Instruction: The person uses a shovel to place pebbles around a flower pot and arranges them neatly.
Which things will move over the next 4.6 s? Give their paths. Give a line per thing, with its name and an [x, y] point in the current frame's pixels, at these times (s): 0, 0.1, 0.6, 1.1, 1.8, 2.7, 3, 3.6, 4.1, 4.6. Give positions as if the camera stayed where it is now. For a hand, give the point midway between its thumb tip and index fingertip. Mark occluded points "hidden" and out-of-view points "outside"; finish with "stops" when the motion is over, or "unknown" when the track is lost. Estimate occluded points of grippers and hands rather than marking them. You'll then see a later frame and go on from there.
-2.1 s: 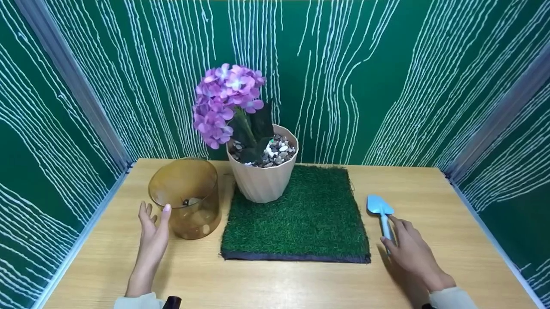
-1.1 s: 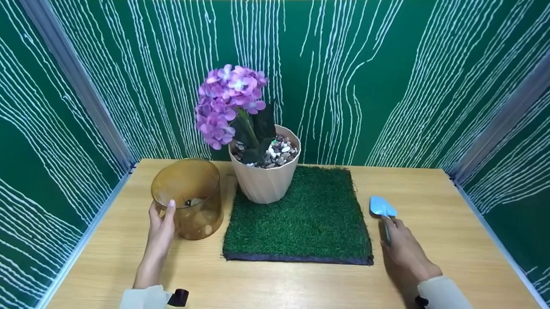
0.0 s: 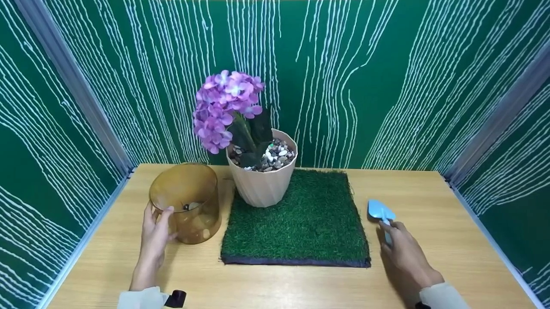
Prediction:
amber transparent plastic container: [187, 203] [188, 202] [187, 203] [187, 206] [183, 214] [180, 226] [179, 230] [177, 239] [175, 249] [176, 256]
small light blue shovel: [386, 222] [387, 223] [388, 221] [387, 223] [387, 225] [390, 228] [392, 228] stops
left hand: [171, 201] [170, 200] [170, 200] [168, 203] [164, 211] [158, 220] [157, 222] [153, 228] [149, 237] [155, 241]
right hand: [392, 230] [394, 230] [394, 230] [394, 232] [397, 234] [398, 237] [399, 236] [401, 241] stops

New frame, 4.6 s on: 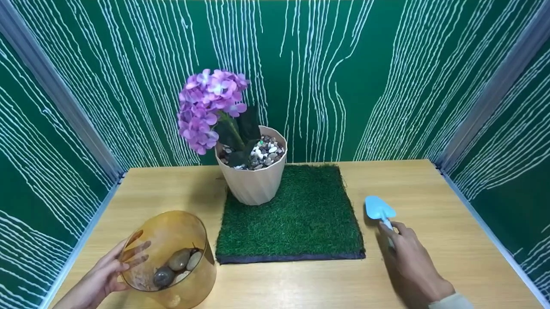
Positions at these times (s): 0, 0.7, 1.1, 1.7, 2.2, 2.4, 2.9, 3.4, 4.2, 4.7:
amber transparent plastic container: [168, 260] [172, 267] [173, 267] [173, 267] [178, 268] [184, 270] [192, 272] [205, 272] [221, 273] [231, 274]
left hand: [146, 246] [152, 246] [153, 247] [156, 250] [160, 251] [168, 251] [177, 255] [191, 255] [208, 260] [217, 262]

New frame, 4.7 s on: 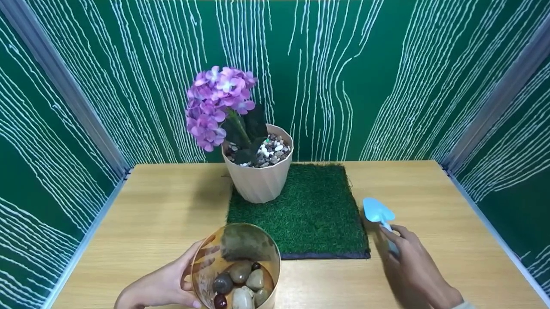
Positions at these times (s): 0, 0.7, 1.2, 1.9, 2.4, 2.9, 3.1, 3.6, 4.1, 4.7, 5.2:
amber transparent plastic container: [236, 270] [257, 270] [268, 269] [281, 269] [286, 269] stops
small light blue shovel: [385, 223] [386, 224] [385, 224] [387, 224] [387, 225] [386, 226] [385, 226] [384, 228] [372, 235] [369, 238] [374, 239]
left hand: [223, 259] [244, 261] [254, 261] [266, 259] [271, 259] [274, 258] [273, 259] [268, 247] stops
right hand: [394, 236] [391, 232] [396, 238] [396, 238] [397, 239] [395, 239] [395, 239] [392, 239] [385, 240] [389, 246] [392, 240]

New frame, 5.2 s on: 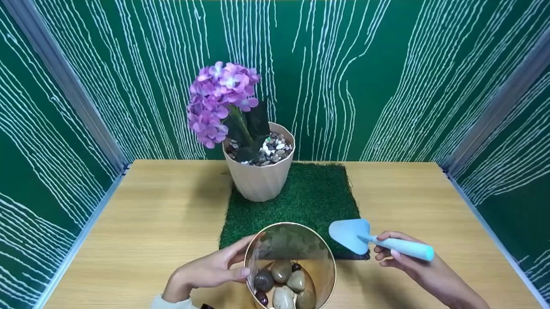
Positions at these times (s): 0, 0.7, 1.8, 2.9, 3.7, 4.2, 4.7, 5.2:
small light blue shovel: [375, 240] [380, 242] [385, 237] [359, 237] [317, 249] [301, 263] [291, 275] [289, 281]
right hand: [393, 241] [395, 231] [405, 225] [389, 226] [338, 238] [315, 254] [303, 269] [298, 280]

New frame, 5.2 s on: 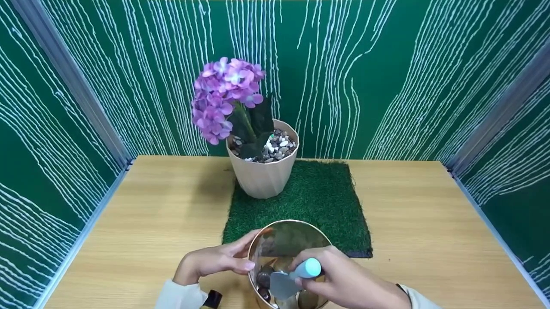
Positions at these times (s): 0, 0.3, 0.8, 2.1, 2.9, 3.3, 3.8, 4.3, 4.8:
small light blue shovel: [292, 278] [289, 285] [288, 291] [289, 294] [281, 295] [286, 288] [291, 287] [292, 284] [298, 278]
right hand: [302, 277] [298, 284] [297, 295] [296, 297] [290, 299] [303, 289] [306, 284] [298, 284] [314, 264]

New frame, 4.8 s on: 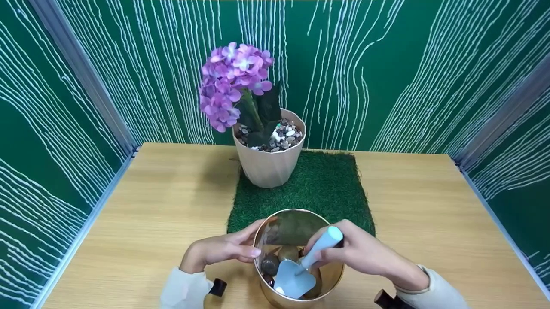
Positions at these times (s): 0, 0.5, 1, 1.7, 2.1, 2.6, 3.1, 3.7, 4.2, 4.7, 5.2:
small light blue shovel: [303, 266] [308, 262] [312, 261] [315, 260] [318, 256] [331, 231] [353, 194] [350, 184] [343, 181] [336, 176] [334, 172]
small white pebble: [279, 291] [279, 289] [281, 289] [282, 286] [283, 283] [292, 250] [311, 202] [313, 183] [311, 176] [307, 169] [307, 164]
right hand: [320, 253] [328, 244] [334, 240] [340, 237] [345, 232] [361, 209] [383, 178] [381, 173] [372, 174] [364, 170] [359, 168]

